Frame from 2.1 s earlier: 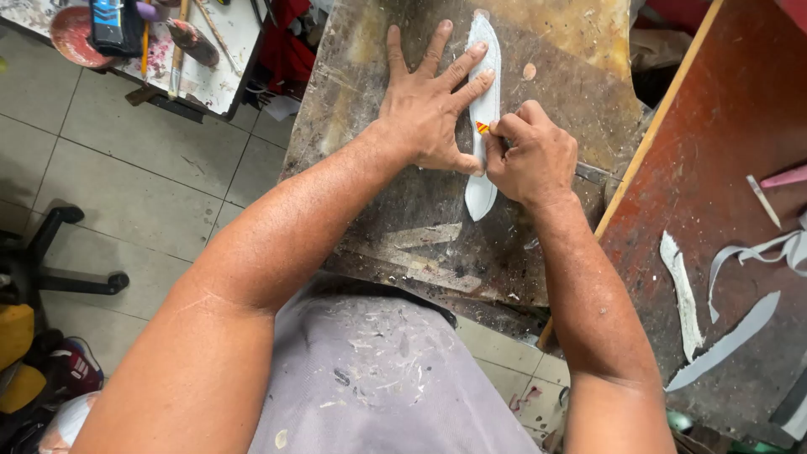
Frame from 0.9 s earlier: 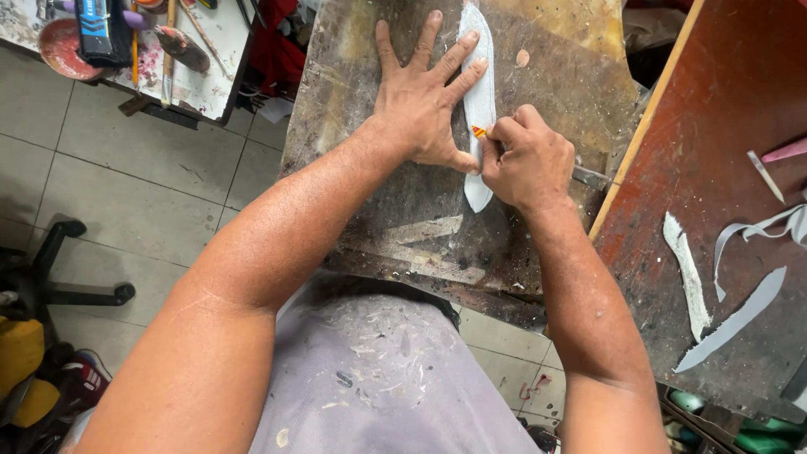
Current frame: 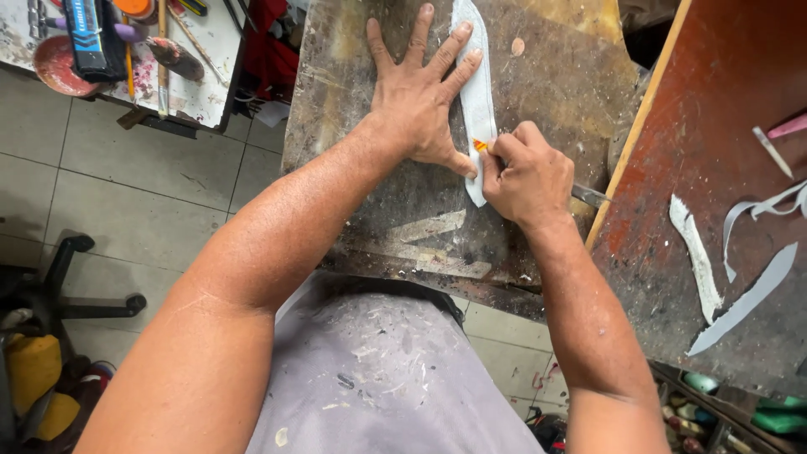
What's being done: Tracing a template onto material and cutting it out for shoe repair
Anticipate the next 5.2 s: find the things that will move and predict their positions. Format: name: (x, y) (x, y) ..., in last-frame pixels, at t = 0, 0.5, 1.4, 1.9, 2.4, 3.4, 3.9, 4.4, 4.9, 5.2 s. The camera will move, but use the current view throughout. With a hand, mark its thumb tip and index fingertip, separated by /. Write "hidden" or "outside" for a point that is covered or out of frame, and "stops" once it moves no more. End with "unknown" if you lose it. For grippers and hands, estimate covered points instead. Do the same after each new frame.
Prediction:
craft knife with orange-striped neck: (482, 146) (487, 157) (487, 120) (486, 125) (484, 133) (481, 149) (483, 158) stops
long curved white piece with traced outline: (477, 101) (478, 100) (488, 68) (488, 67) (489, 69) (490, 69) (490, 72) stops
left hand: (478, 175)/(477, 52) (486, 170)/(479, 51) (490, 150)/(495, 79) (486, 148)/(494, 79) (488, 158)/(494, 79) (474, 169)/(495, 77) (493, 120)/(494, 79) (492, 122)/(493, 79) (491, 126)/(494, 83) (490, 125)/(493, 87)
right hand: (485, 154)/(501, 161) (486, 164)/(502, 174) (487, 128)/(502, 135) (487, 135)/(501, 139) (485, 142)/(498, 147) (482, 158)/(498, 165) (492, 167)/(504, 174) stops

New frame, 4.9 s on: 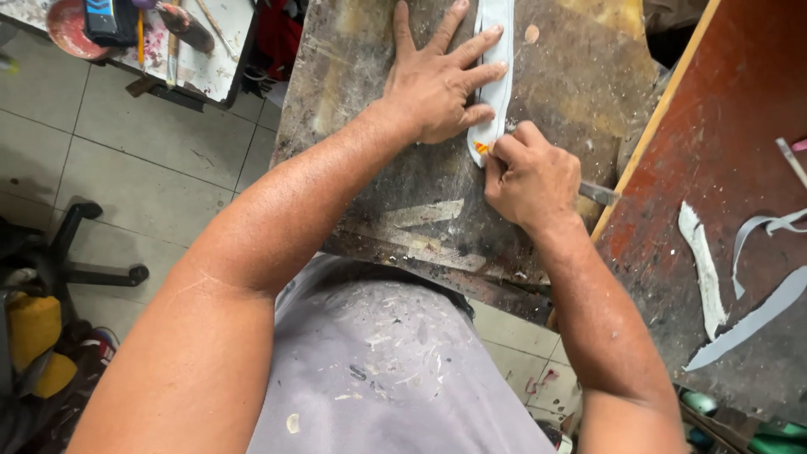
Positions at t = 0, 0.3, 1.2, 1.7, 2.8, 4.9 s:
craft knife with orange-striped neck: (483, 149) (482, 149) (498, 175) (484, 148) (506, 163) hidden
left hand: (495, 112)/(502, 69) (494, 112)/(500, 73) (497, 114)/(503, 73) (496, 117)/(502, 72) (496, 115)/(505, 69) (259, 388)/(260, 382)
right hand: (492, 156)/(506, 163) (491, 155)/(505, 163) (506, 178)/(520, 186) (488, 154)/(506, 157) (515, 165)/(532, 175) unknown

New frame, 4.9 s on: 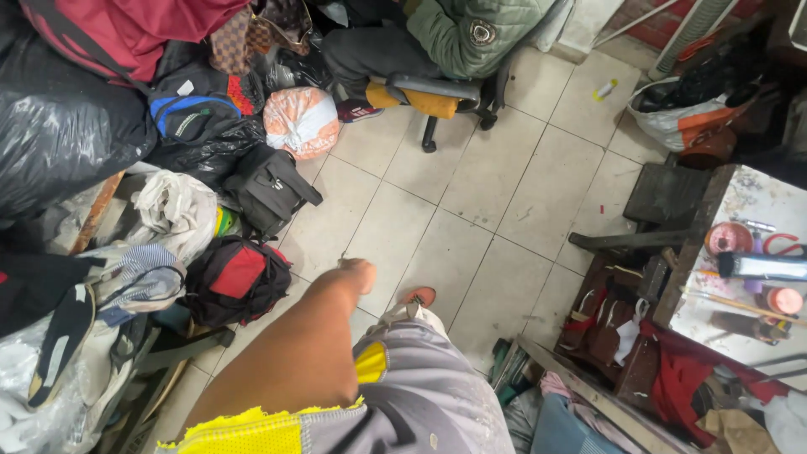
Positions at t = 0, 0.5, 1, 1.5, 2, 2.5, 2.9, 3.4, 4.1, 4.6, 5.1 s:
thin curly white offcut: hidden hidden hidden outside outside outside outside (799, 284) stops
left hand: (366, 283)/(366, 280) (414, 277)/(426, 269) (442, 259)/(441, 243) (375, 283)/(372, 271) outside outside outside outside outside outside outside

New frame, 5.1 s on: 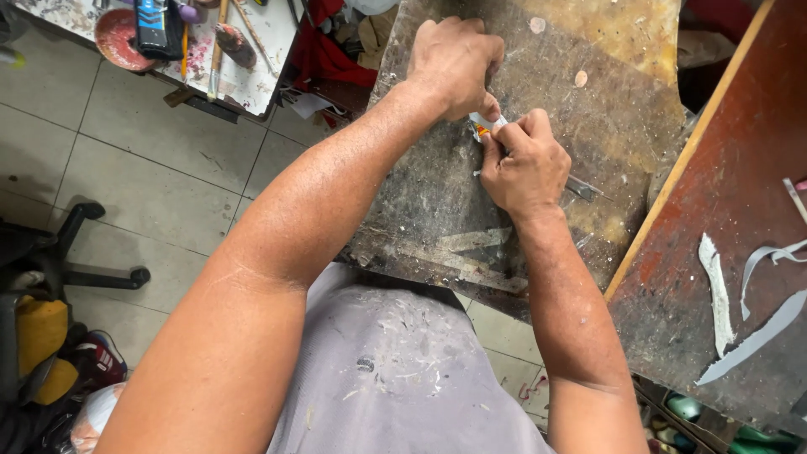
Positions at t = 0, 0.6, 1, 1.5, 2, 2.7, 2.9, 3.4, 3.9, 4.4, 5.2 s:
craft knife with orange-striped neck: (483, 131) (491, 142) (484, 120) (479, 113) (477, 117) (477, 115) (475, 143) (492, 140) (514, 142) (518, 118) (510, 107)
long curved white piece with traced outline: (493, 125) (500, 129) (547, 223) (540, 233) (539, 236) (548, 224) (494, 128) (497, 125) (513, 153) (514, 155) (515, 103)
left hand: (502, 121)/(493, 76) (506, 116)/(491, 77) (496, 113)/(485, 73) (494, 101)/(482, 60) (494, 112)/(480, 64) (495, 110)/(477, 61) (496, 111)/(482, 56) (499, 110)/(482, 59) (512, 101)/(499, 61) (521, 73)/(497, 44) (526, 89)/(504, 33)
right hand: (489, 141)/(502, 146) (500, 147)/(506, 152) (487, 125)/(500, 133) (480, 117)/(492, 136) (478, 124)/(490, 140) (479, 123)/(490, 133) (480, 144)/(499, 157) (496, 145)/(508, 152) (519, 149)/(529, 155) (523, 124)/(535, 134) (511, 118)/(525, 134)

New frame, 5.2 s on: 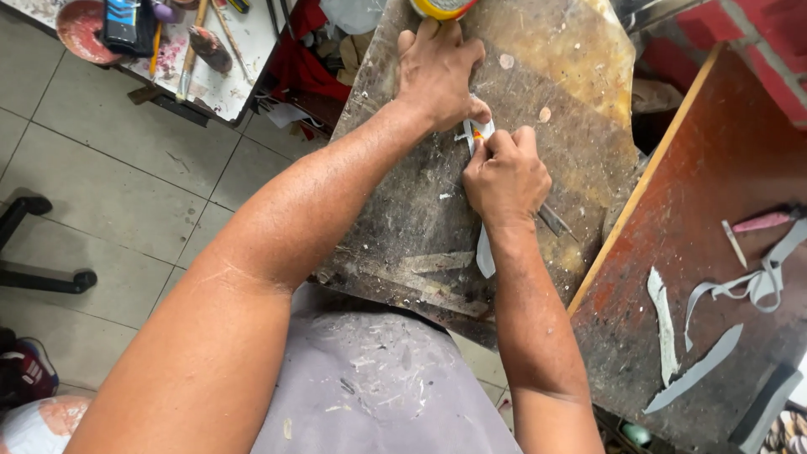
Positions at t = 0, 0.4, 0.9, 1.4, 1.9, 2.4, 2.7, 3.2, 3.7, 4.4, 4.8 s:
craft knife with orange-striped neck: (478, 135) (479, 142) (476, 140) (478, 158) (476, 131) (472, 134) (473, 132) (472, 127) (530, 172) (495, 163) (486, 141)
long curved white piece with traced outline: (484, 131) (485, 136) (480, 132) (483, 193) (484, 126) (480, 128) (481, 125) (486, 220) (488, 175) (491, 182) (487, 159)
left hand: (494, 120)/(475, 65) (494, 122)/(474, 67) (493, 124)/(472, 72) (495, 120)/(471, 73) (494, 110)/(469, 70) (494, 108)/(469, 69) (494, 108)/(469, 68) (494, 108)/(469, 71) (466, 118)/(459, 72) (478, 173)/(486, 107) (482, 164)/(480, 116)
right hand: (478, 146)/(492, 162) (479, 147)/(492, 160) (476, 147)/(490, 159) (480, 159)/(488, 172) (475, 139)/(489, 154) (474, 139)/(487, 150) (474, 137)/(487, 148) (473, 139)/(486, 151) (494, 174)/(530, 174) (503, 171)/(503, 171) (491, 150)/(497, 153)

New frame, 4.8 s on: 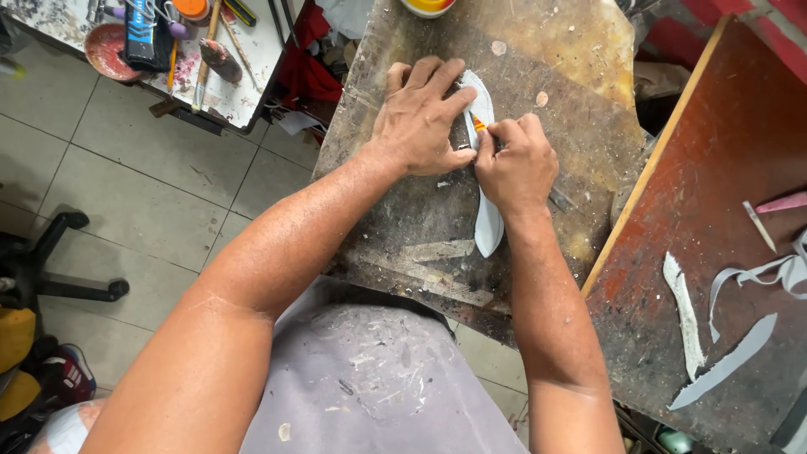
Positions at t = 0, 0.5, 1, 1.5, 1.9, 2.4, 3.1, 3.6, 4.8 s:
craft knife with orange-striped neck: (479, 125) (477, 126) (481, 137) (485, 161) (483, 155) (482, 159) (482, 166) (489, 143) (472, 123)
long curved white piece with traced outline: (479, 141) (474, 138) (477, 152) (481, 155) (479, 160) (479, 164) (482, 164) (484, 162) (481, 185)
left hand: (475, 146)/(469, 99) (479, 144)/(470, 93) (447, 141)/(465, 101) (460, 110)/(466, 106) (481, 135)/(460, 104) (481, 133)/(460, 102) (481, 136)/(461, 104) (476, 154)/(472, 90) (470, 139)/(467, 91)
right hand: (484, 133)/(491, 136) (480, 129)/(491, 139) (481, 148)/(493, 156) (487, 171)/(496, 177) (484, 162)/(495, 174) (485, 167)/(495, 174) (489, 176)/(501, 183) (497, 149)/(501, 157) (476, 124)/(485, 132)

